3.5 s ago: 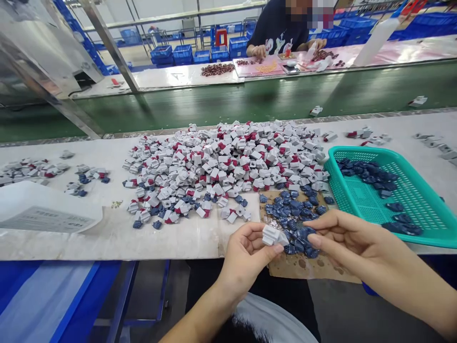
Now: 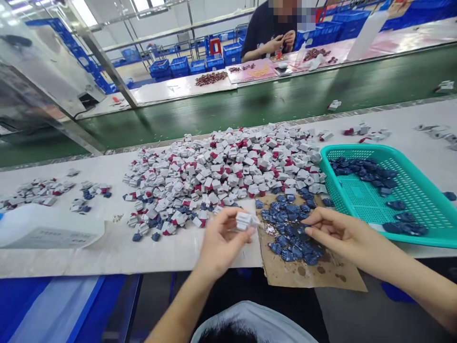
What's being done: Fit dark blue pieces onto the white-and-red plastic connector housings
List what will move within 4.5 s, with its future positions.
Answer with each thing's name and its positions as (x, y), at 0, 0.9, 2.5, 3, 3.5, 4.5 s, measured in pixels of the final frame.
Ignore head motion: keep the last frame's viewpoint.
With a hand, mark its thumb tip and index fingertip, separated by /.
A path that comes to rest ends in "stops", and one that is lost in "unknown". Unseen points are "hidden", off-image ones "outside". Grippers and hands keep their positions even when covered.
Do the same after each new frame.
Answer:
white-and-red connector housing: (245, 221) (262, 251) hidden hidden hidden hidden
dark blue plastic piece: (301, 229) (273, 251) hidden hidden hidden hidden
white-and-red connector housing: hidden hidden (273, 116) (264, 113) (251, 109) (248, 227)
left hand: (258, 230)/(247, 218) (267, 258)/(265, 242) unknown
right hand: (303, 227)/(307, 233) (277, 251)/(280, 264) unknown

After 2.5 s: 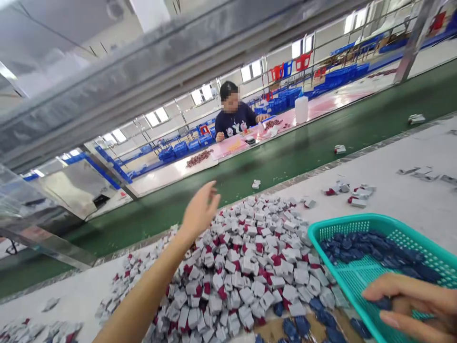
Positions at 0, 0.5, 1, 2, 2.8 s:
white-and-red connector housing: (256, 184) (244, 188) (228, 194) outside outside

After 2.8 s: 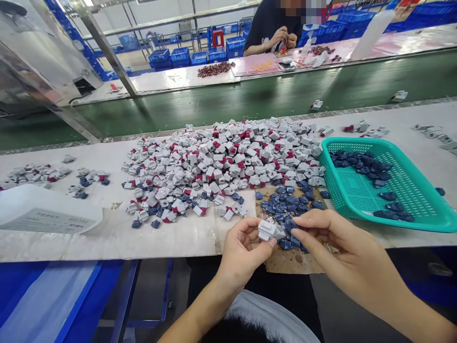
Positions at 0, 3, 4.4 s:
white-and-red connector housing: hidden (273, 93) (271, 230)
dark blue plastic piece: hidden (326, 215) (299, 227)
left hand: (284, 238)/(268, 227) (269, 104)/(271, 101) (286, 240)/(269, 226)
right hand: (296, 229)/(295, 226) (335, 224)/(325, 220) (304, 229)/(298, 226)

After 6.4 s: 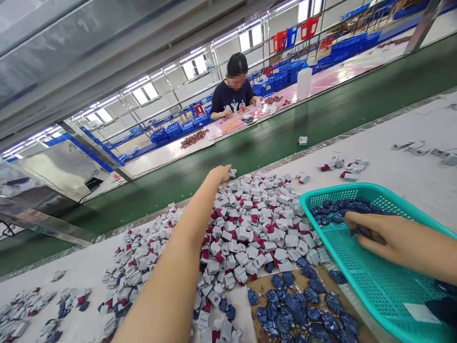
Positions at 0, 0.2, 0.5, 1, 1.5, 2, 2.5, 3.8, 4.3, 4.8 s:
white-and-red connector housing: (233, 172) (231, 173) (229, 173) outside outside outside outside hidden hidden hidden
dark blue plastic piece: (355, 230) (354, 233) outside outside outside outside outside hidden hidden hidden
dark blue plastic piece: hidden hidden hidden hidden hidden hidden hidden hidden (347, 229) (365, 256)
left hand: (236, 169)/(233, 165) (240, 170)/(236, 168) (228, 179)/(231, 170) outside outside outside outside unknown
right hand: (353, 232)/(351, 233) (355, 237)/(346, 234) outside/(330, 336) outside outside outside outside (341, 221)/(336, 223) (345, 230)/(336, 225) (362, 255)/(353, 259)

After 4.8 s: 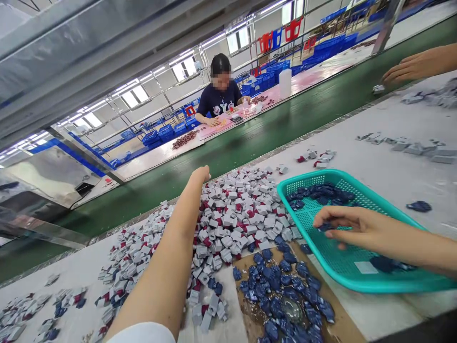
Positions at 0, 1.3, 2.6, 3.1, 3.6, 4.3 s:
white-and-red connector housing: (209, 176) outside outside hidden hidden hidden
dark blue plastic piece: (325, 227) (288, 313) outside hidden hidden hidden
left hand: (217, 173)/(214, 170) outside/(220, 339) outside unknown
right hand: (322, 226)/(317, 231) (287, 318)/(289, 311) outside (326, 207)/(329, 198) (326, 207)/(325, 214) (327, 210)/(332, 212)

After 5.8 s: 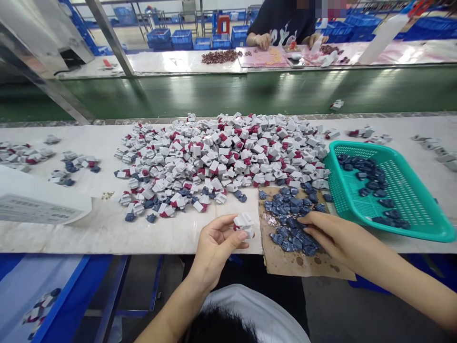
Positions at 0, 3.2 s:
left hand: (250, 229)/(243, 218) (272, 115)/(273, 115)

